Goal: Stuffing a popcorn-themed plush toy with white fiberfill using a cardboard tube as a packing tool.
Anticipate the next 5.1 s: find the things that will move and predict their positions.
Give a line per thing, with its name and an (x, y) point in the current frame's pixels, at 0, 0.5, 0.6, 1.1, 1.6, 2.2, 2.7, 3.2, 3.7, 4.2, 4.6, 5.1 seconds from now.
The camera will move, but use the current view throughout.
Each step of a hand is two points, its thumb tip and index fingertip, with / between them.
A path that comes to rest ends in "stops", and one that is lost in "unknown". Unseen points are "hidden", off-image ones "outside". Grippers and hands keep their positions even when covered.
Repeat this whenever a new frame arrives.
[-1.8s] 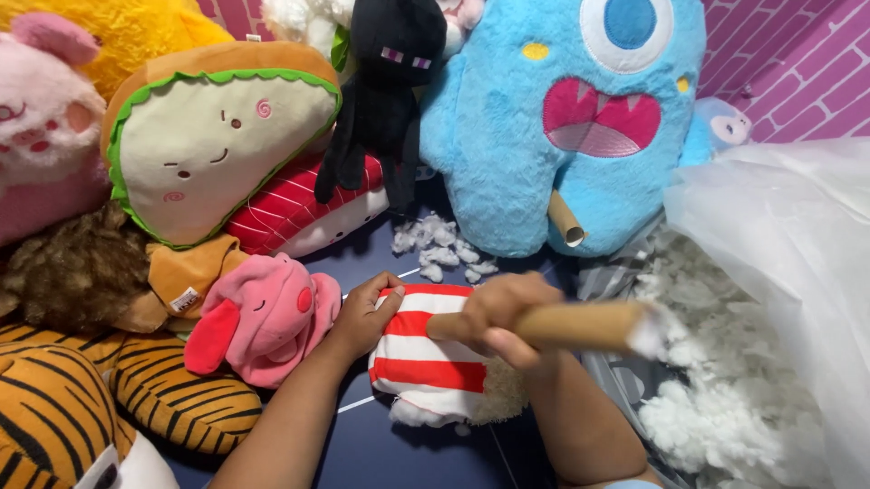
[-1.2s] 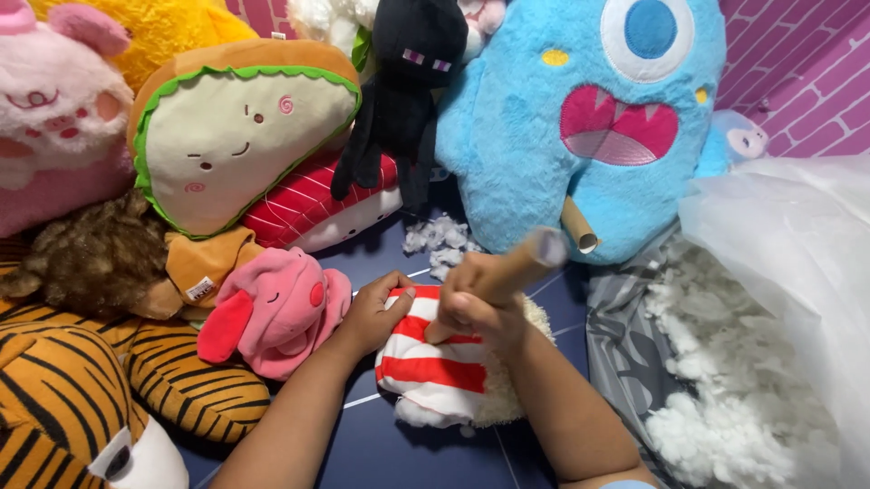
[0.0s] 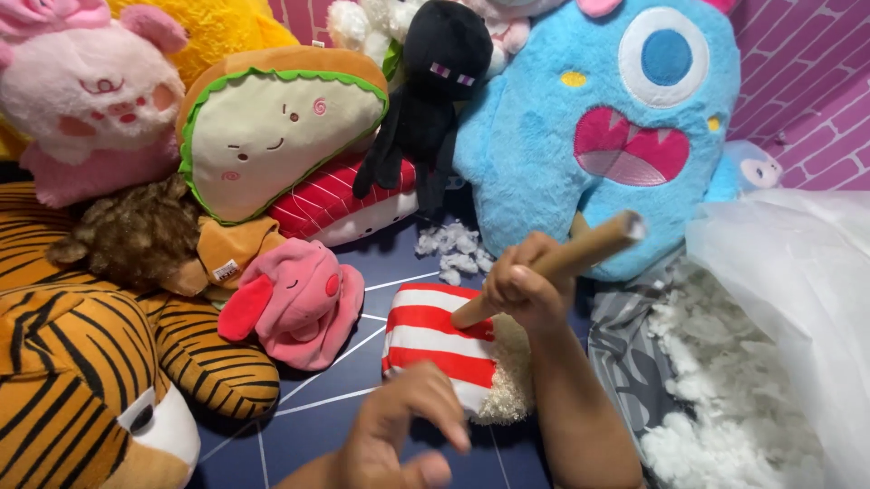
long cardboard tube: (555, 266) (532, 274) (532, 277) (574, 301) (587, 300) (607, 318) (607, 346) (624, 316) (542, 275) (519, 279) (523, 276) (541, 288)
right hand: (515, 275)/(526, 275) (489, 281)/(502, 294) (489, 285)/(503, 297) (532, 302)/(545, 297) (554, 294)/(567, 302) (587, 308)/(593, 310) (573, 343)/(582, 343) (604, 306)/(625, 292) (509, 277)/(523, 276) (483, 285)/(495, 287) (490, 279)/(504, 284) (506, 285)/(518, 290)

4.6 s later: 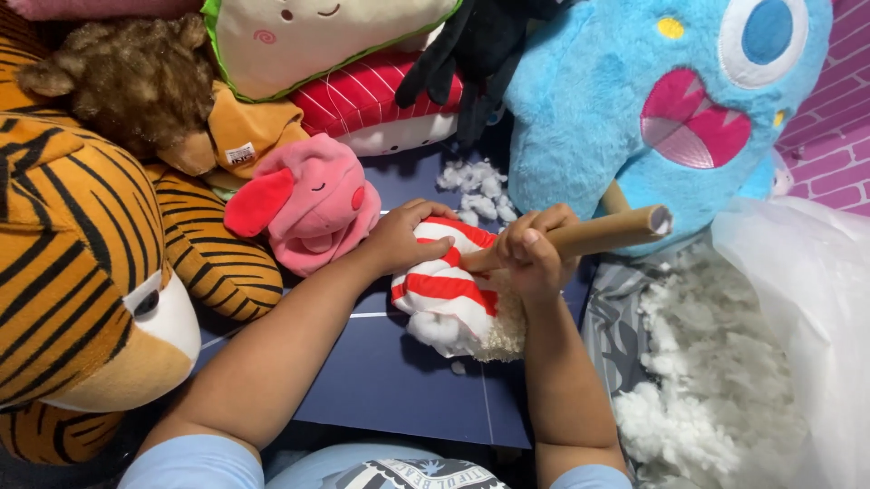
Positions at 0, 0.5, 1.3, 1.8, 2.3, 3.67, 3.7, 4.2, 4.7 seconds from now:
long cardboard tube: (565, 240) (585, 257) (576, 252) (590, 275) (642, 315) (748, 340) (746, 338) (656, 298) (578, 253)
right hand: (530, 236)/(541, 244) (549, 246)/(558, 254) (536, 240)/(543, 254) (542, 258)/(549, 275) (598, 289)/(597, 303) (699, 304)/(691, 321) (709, 311)/(701, 328) (608, 275)/(603, 296) (537, 240)/(546, 255)

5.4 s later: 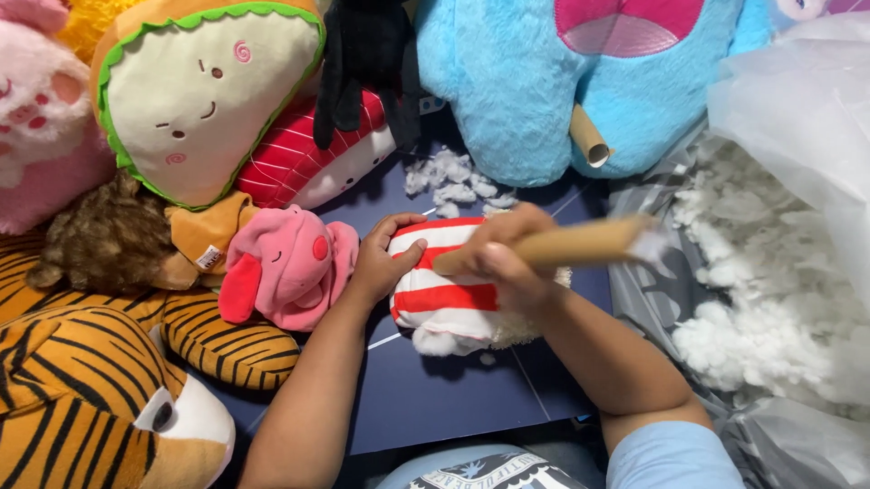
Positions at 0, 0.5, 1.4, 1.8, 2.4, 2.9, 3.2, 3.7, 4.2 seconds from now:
long cardboard tube: (546, 249) (500, 229) (554, 237) (546, 241) (587, 253) (501, 239) (589, 274) (505, 238) (493, 247)
right hand: (489, 253)/(503, 261) (453, 236)/(471, 246) (515, 237)/(527, 246) (508, 240)/(522, 252) (543, 248)/(555, 261) (451, 241)/(469, 251) (545, 266)/(558, 277) (456, 240)/(472, 255) (446, 250)/(462, 261)

